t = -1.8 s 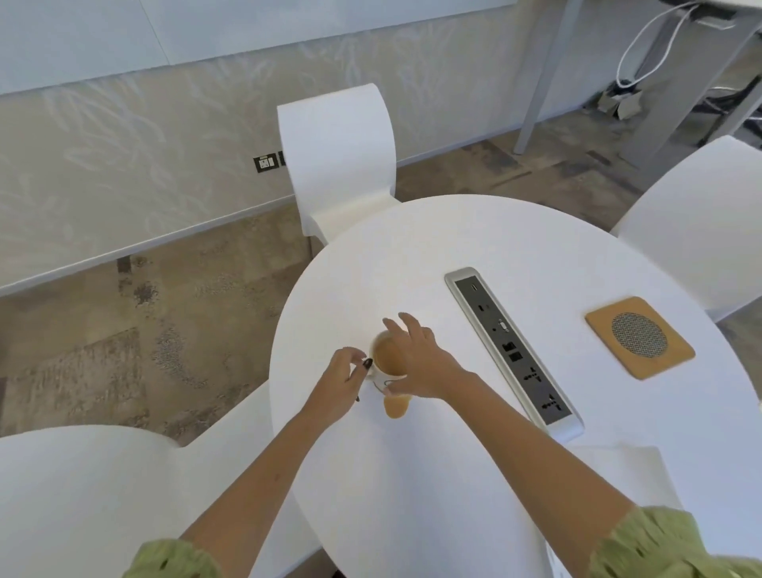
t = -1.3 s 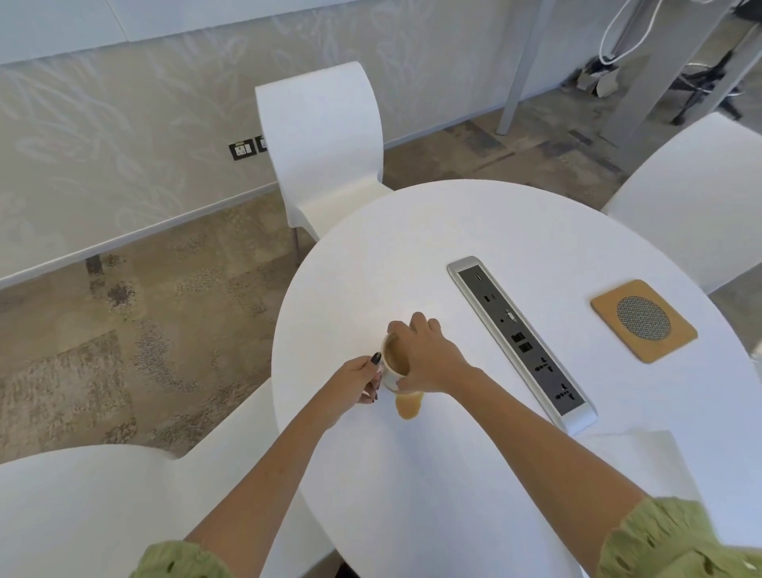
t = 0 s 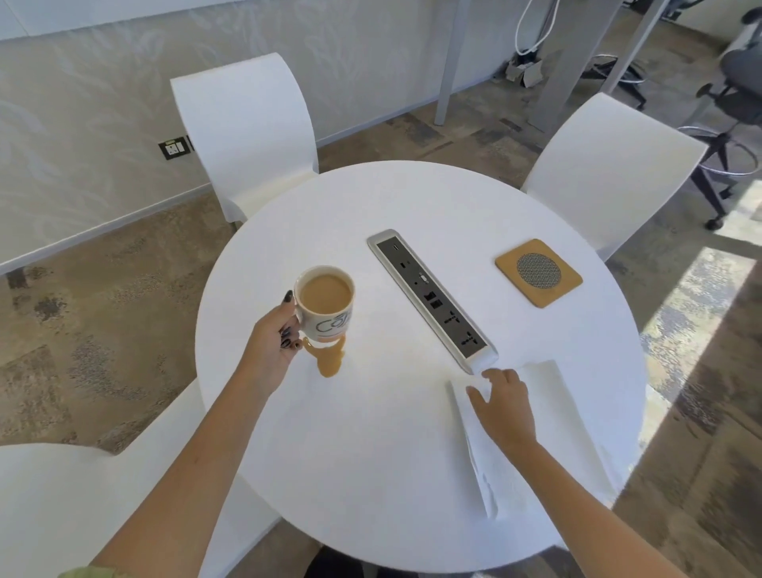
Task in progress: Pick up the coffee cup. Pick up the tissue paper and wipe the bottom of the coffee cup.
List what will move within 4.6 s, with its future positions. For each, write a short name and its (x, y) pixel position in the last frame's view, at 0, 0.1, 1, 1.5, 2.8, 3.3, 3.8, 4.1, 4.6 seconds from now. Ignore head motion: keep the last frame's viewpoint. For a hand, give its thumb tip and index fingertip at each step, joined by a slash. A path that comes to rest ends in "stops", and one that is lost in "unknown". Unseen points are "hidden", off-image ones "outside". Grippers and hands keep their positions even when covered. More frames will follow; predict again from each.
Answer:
white coffee mug: (325, 305) (323, 304) (324, 303) (326, 303) (324, 301) (326, 296) (327, 282) (324, 272) (314, 257)
white tissue paper: (542, 431) (542, 431) (524, 437) (521, 433) (517, 434) (543, 418) (563, 339) (497, 285) (506, 296)
left hand: (292, 304)/(288, 315) (292, 304)/(289, 315) (294, 300)/(295, 312) (295, 298)/(294, 318) (297, 299)/(294, 310) (294, 289)/(297, 306) (292, 272)/(294, 290) (285, 263)/(286, 274) (268, 246)/(265, 264)
right hand: (471, 389)/(483, 377) (469, 406)/(482, 399) (572, 396)/(569, 394) (575, 389)/(563, 381) (547, 372)/(544, 367) (554, 356)/(561, 362) (579, 303)/(579, 263) (552, 280)/(531, 277) (562, 241)/(522, 255)

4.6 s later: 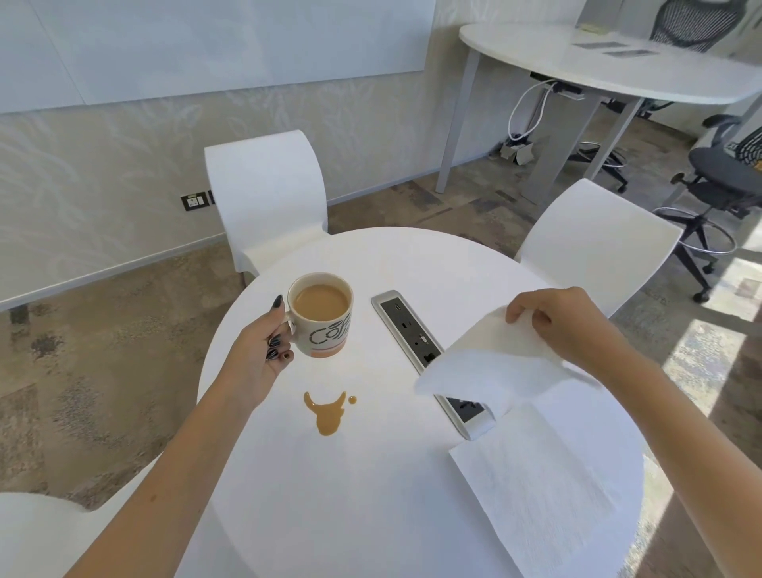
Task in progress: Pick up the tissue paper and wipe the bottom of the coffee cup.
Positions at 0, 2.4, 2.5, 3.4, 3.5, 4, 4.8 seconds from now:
white coffee mug: (320, 313) (345, 272) (345, 271) (332, 275) (333, 276) (339, 268) (341, 272)
white tissue paper: (498, 361) hidden (362, 358) (399, 363) (394, 357) (385, 354) (371, 352)
left hand: (281, 304)/(278, 321) (305, 256)/(289, 276) (305, 256)/(289, 275) (292, 261)/(277, 284) (293, 261)/(278, 283) (298, 251)/(282, 275) (297, 255)/(284, 275)

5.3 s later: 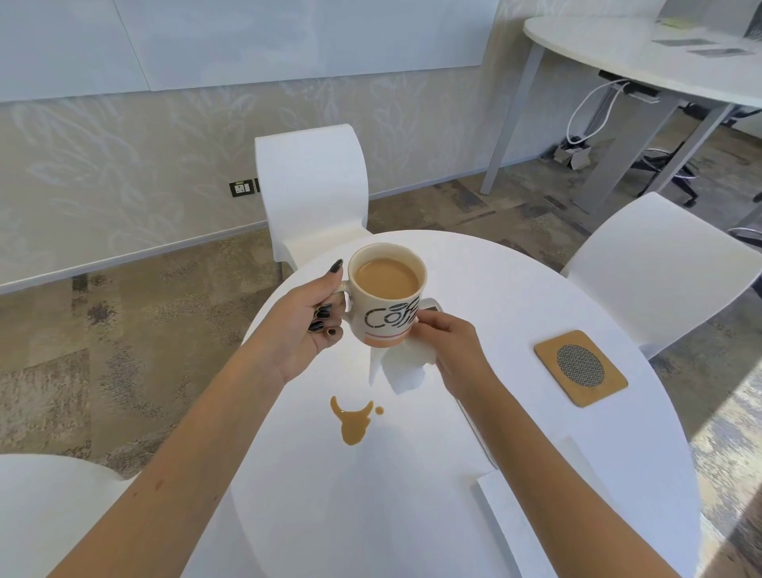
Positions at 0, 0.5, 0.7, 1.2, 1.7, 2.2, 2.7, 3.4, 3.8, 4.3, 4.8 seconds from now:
white coffee mug: (386, 293) (386, 288) (384, 285) (390, 295) (389, 302) (394, 304) (402, 305) (399, 304) (393, 302) (377, 300) (380, 302)
white tissue paper: (402, 360) (367, 365) (358, 373) (348, 372) (414, 390) (392, 371) (371, 365) (356, 369) (375, 385) (414, 390) (442, 373)
left hand: (341, 271)/(327, 293) (344, 267)/(332, 289) (343, 267)/(334, 283) (350, 282)/(343, 298) (348, 289)/(333, 305) (352, 289)/(342, 306) (357, 288)/(341, 302) (357, 286)/(343, 301) (352, 285)/(338, 302) (335, 280)/(320, 304) (337, 282)/(321, 308)
right hand: (406, 329)/(404, 318) (409, 343)/(393, 314) (400, 352)/(385, 323) (386, 360)/(367, 333) (432, 356)/(413, 348) (422, 358)/(410, 321) (406, 352)/(400, 319) (378, 360)/(369, 323) (395, 368)/(378, 346) (436, 382)/(418, 353) (433, 369)/(441, 378)

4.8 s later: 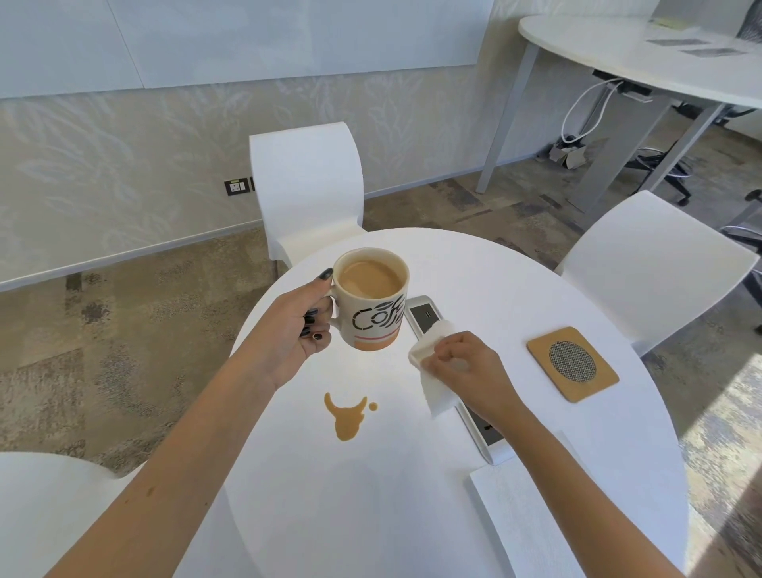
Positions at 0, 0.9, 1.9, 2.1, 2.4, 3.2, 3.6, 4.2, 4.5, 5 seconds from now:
white coffee mug: (370, 297) (375, 295) (386, 286) (383, 282) (385, 280) (396, 294) (393, 284) (388, 288) (383, 286) (393, 279)
white tissue paper: (433, 367) (428, 356) (420, 334) (410, 346) (393, 358) (379, 353) (368, 348) (388, 358) (417, 347) (422, 340)
left hand: (328, 278)/(312, 303) (333, 275)/(317, 298) (343, 262)/(328, 288) (341, 261)/(327, 287) (341, 264)/(327, 289) (354, 274)/(338, 299) (349, 265)/(334, 290) (345, 270)/(328, 295) (341, 271)/(325, 296) (351, 258)/(331, 290)
right hand: (424, 364)/(432, 372) (432, 361)/(434, 335) (415, 332)/(424, 319) (410, 345)/(417, 331) (401, 357)/(397, 349) (385, 345)/(384, 324) (374, 334)/(371, 311) (395, 354)/(374, 336) (423, 342)/(403, 332) (429, 329)/(417, 316)

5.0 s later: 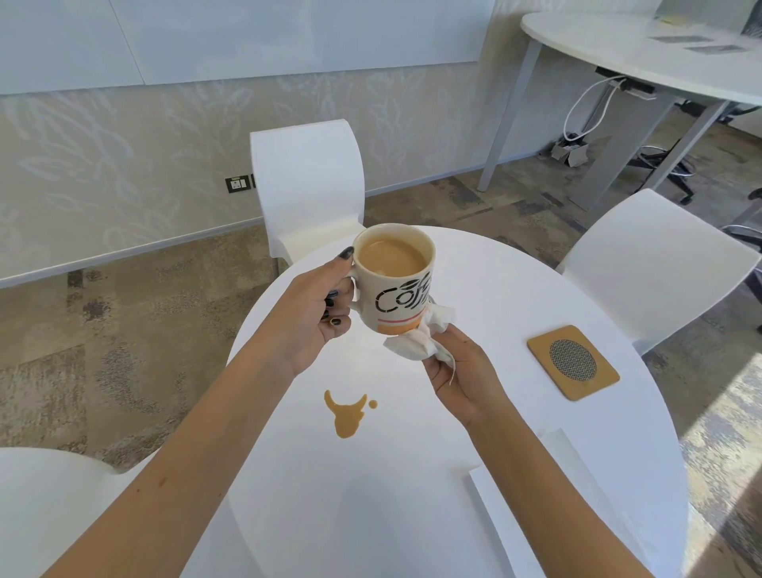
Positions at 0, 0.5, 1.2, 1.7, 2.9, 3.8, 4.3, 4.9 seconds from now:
white coffee mug: (393, 277) (409, 282) (397, 294) (377, 299) (378, 303) (368, 330) stops
white tissue paper: (421, 337) (390, 335) (376, 356) (442, 346) (419, 352) (403, 333) (398, 335) (400, 352)
left hand: (351, 255)/(330, 287) (366, 256)/(341, 291) (356, 270)/(334, 298) (339, 278)/(313, 300) (343, 291)/(321, 310) (339, 323)/(342, 326) (340, 329)/(344, 331) (327, 322)/(326, 329)
right hand: (428, 327)/(417, 314) (398, 330)/(398, 308) (373, 355)/(360, 337) (448, 350)/(444, 329) (426, 359)/(416, 358) (416, 333)/(387, 309) (411, 336)/(383, 314) (413, 351)/(400, 331)

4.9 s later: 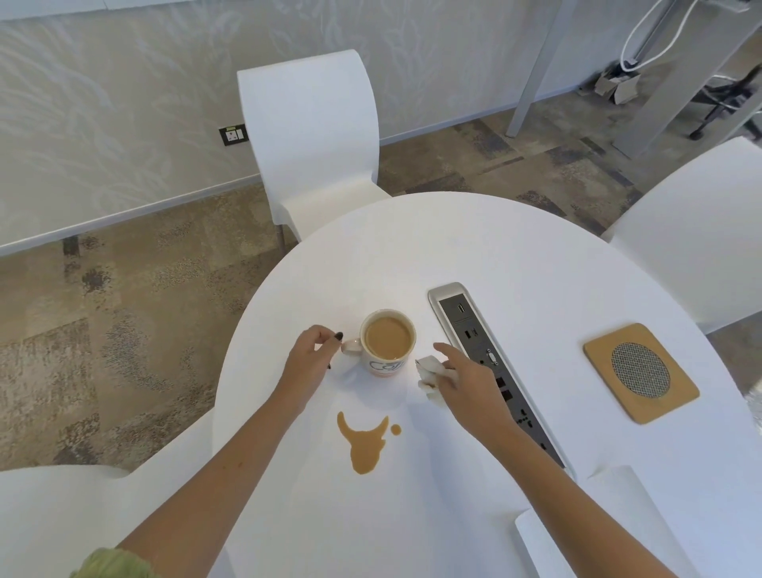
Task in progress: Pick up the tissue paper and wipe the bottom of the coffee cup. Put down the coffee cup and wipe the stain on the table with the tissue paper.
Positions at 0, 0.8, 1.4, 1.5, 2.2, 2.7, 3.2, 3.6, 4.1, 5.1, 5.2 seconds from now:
white tissue paper: (431, 375) (410, 447) (368, 437) (368, 437) (388, 436) (359, 446) (337, 428) (364, 455) (353, 459) (405, 452) (406, 451)
left hand: (338, 336)/(336, 346) (312, 512)/(311, 481) (282, 521)/(269, 482) (282, 520)/(268, 481) (283, 504)/(271, 462) (284, 508)/(273, 463) (282, 506)/(271, 462) (282, 507)/(271, 463) (282, 508)/(271, 463) (284, 500)/(285, 467) (304, 486)/(315, 462)
right hand: (448, 376)/(430, 348) (425, 459)/(403, 446) (371, 469)/(358, 434) (372, 472)/(357, 433) (391, 455)/(379, 430) (361, 454)/(350, 438) (359, 443)/(323, 423) (380, 465)/(358, 457) (363, 484)/(342, 471) (402, 472)/(399, 458) (399, 472)/(392, 463)

